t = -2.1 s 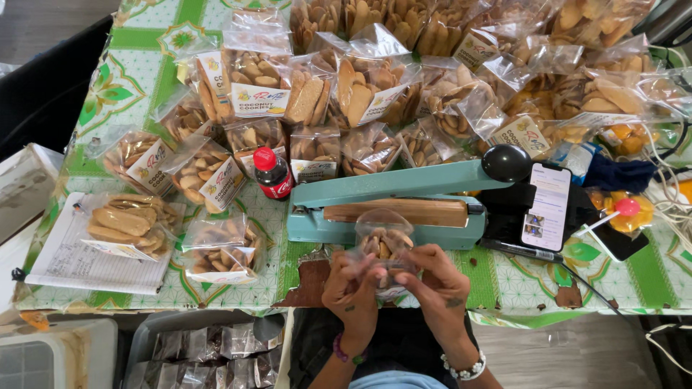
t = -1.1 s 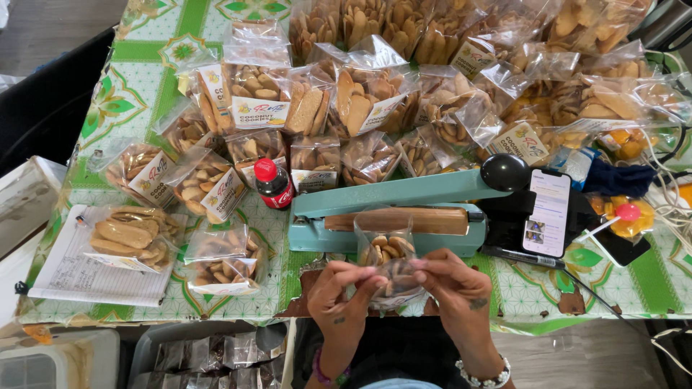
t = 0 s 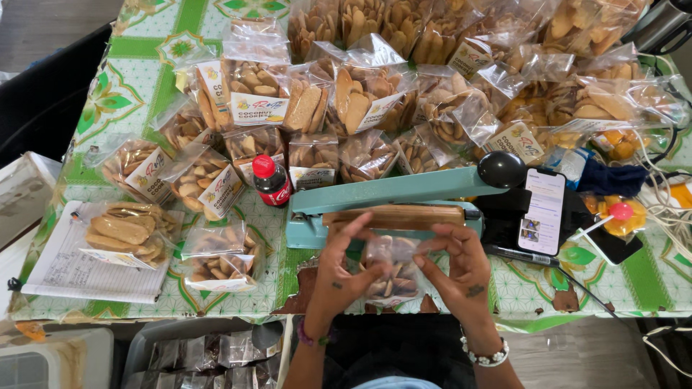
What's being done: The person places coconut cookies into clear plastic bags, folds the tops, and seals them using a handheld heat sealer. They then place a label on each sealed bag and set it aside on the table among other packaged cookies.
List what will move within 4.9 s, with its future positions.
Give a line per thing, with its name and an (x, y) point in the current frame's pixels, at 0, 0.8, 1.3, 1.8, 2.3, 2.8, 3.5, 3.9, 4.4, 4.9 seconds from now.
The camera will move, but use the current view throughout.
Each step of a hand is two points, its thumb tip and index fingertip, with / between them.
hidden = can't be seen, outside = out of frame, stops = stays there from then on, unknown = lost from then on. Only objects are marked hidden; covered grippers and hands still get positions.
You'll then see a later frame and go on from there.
clear bag of coconut cookies: (390, 267) (395, 275) (390, 276) (389, 278) (394, 306) (450, 268) (409, 257) (411, 254) stops
left hand: (388, 271)/(368, 218) (380, 272)/(357, 222) (393, 269)/(355, 210) (382, 270)/(346, 212) (352, 328)/(339, 230) (407, 250)/(460, 254) (365, 242)/(414, 241) stops
right hand: (416, 259)/(437, 226) (423, 272)/(433, 230) (416, 278)/(419, 229) (409, 280)/(400, 255) (407, 339)/(411, 316) (454, 222)/(451, 216) (406, 198)/(408, 190) (412, 181)/(401, 182) (431, 196)/(429, 167) (427, 207)/(421, 176)

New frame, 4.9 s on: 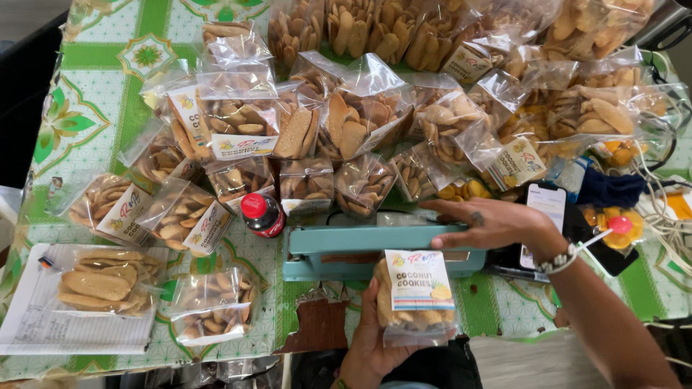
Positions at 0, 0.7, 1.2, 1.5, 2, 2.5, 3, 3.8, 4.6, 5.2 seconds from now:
clear bag of coconut cookies: (417, 295) (414, 298) (414, 298) (414, 298) (414, 299) (411, 302) (413, 302) (408, 300) (409, 386) (401, 327)
teal heat sealer: (385, 250) (383, 250) (383, 252) (384, 254) (386, 261) (385, 263) (387, 265) (385, 266) (389, 257) (389, 257)
left hand: (369, 280)/(417, 274) (369, 283)/(408, 275) (366, 273)/(422, 268) (359, 262)/(429, 261) (374, 266)/(424, 263) (372, 269)/(428, 269) (373, 270)/(431, 273) (371, 270)/(431, 275) outside/(389, 328) (372, 335)/(360, 335)
right hand: (432, 249)/(421, 205) (429, 252)/(424, 210) (433, 253)/(424, 213) (432, 253)/(426, 217) (433, 255)/(431, 218) (431, 260)/(429, 221) (433, 261)/(431, 224) (431, 255)/(429, 222) (427, 372)/(426, 370) (417, 331)/(441, 327)

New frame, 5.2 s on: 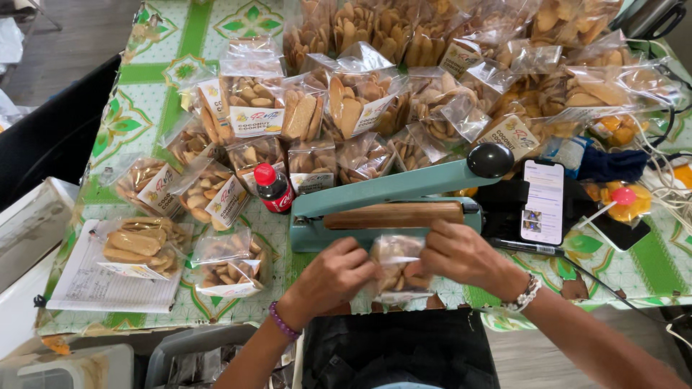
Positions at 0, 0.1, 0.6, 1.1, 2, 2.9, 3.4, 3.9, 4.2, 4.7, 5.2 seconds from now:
clear bag of coconut cookies: (400, 268) (406, 266) (421, 272) (409, 58) (396, 39) hidden hidden hidden hidden hidden hidden
clear bag of coconut cookies: hidden hidden hidden hidden (562, 46) (403, 264) (403, 263) (397, 257) (389, 256) stops
left hand: (373, 275)/(361, 272) (374, 269)/(355, 269) (405, 306)/(401, 282) (422, 49)/(418, 33) (528, 92)/outside (349, 280)/(374, 214) (375, 237)/(376, 236) (368, 230)/(366, 224) (364, 242)/(362, 231) (366, 257)/(375, 242) (374, 252)/(371, 243)
right hand: (415, 271)/(437, 263) (423, 264)/(444, 258) (416, 318)/(424, 236) (411, 67)/(414, 33) outside (475, 255)/(427, 212) (423, 229)/(420, 226) (421, 226)/(419, 218) (424, 243)/(416, 225) (418, 254)/(409, 240) (407, 249)/(409, 239)

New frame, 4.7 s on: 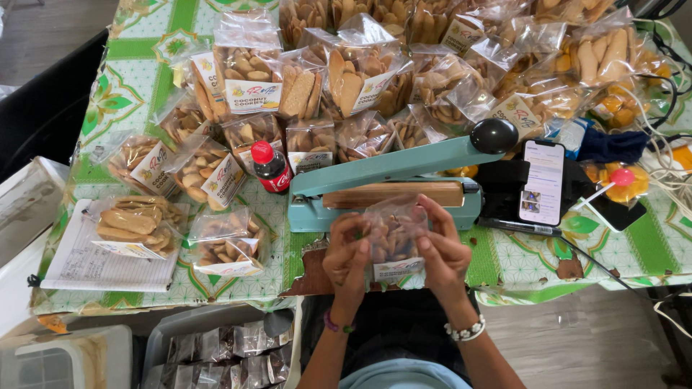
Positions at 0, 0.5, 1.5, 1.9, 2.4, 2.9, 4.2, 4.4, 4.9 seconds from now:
clear bag of coconut cookies: (396, 240) (393, 242) (393, 253) (396, 252) (392, 250) (387, 254) stops
left hand: (368, 244)/(377, 229) (376, 239)/(373, 230) (379, 252)/(351, 224) (387, 255)/(389, 245) (379, 248)/(360, 213) (389, 252)/(385, 239) (392, 255)/(382, 241) (389, 253)/(373, 227) (387, 256)/(358, 219)
right hand: (421, 241)/(412, 227) (409, 237)/(412, 227) (398, 243)/(400, 226) (400, 248)/(399, 234) (416, 248)/(421, 204) (413, 247)/(420, 211) (404, 253)/(416, 198) (410, 250)/(425, 205) (409, 259)/(399, 250)

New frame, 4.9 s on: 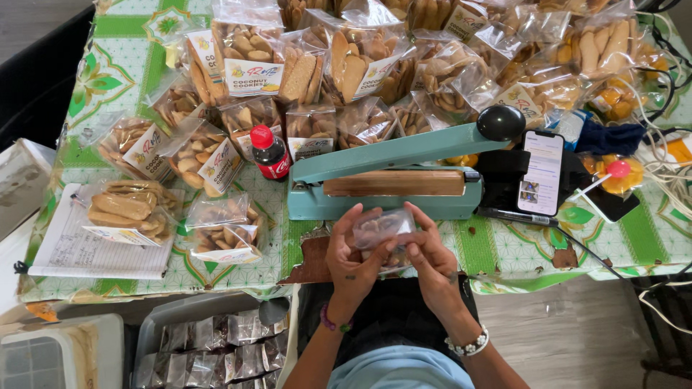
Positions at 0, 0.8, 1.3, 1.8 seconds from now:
clear bag of coconut cookies: (384, 240) (395, 244) (400, 239) (401, 241)
left hand: (389, 245)/(359, 207) (383, 242)/(346, 191) (384, 237)/(379, 234) (388, 236)/(378, 232)
right hand: (411, 247)/(401, 239) (405, 255)/(405, 235) (409, 257)/(415, 236) (420, 246)/(425, 235)

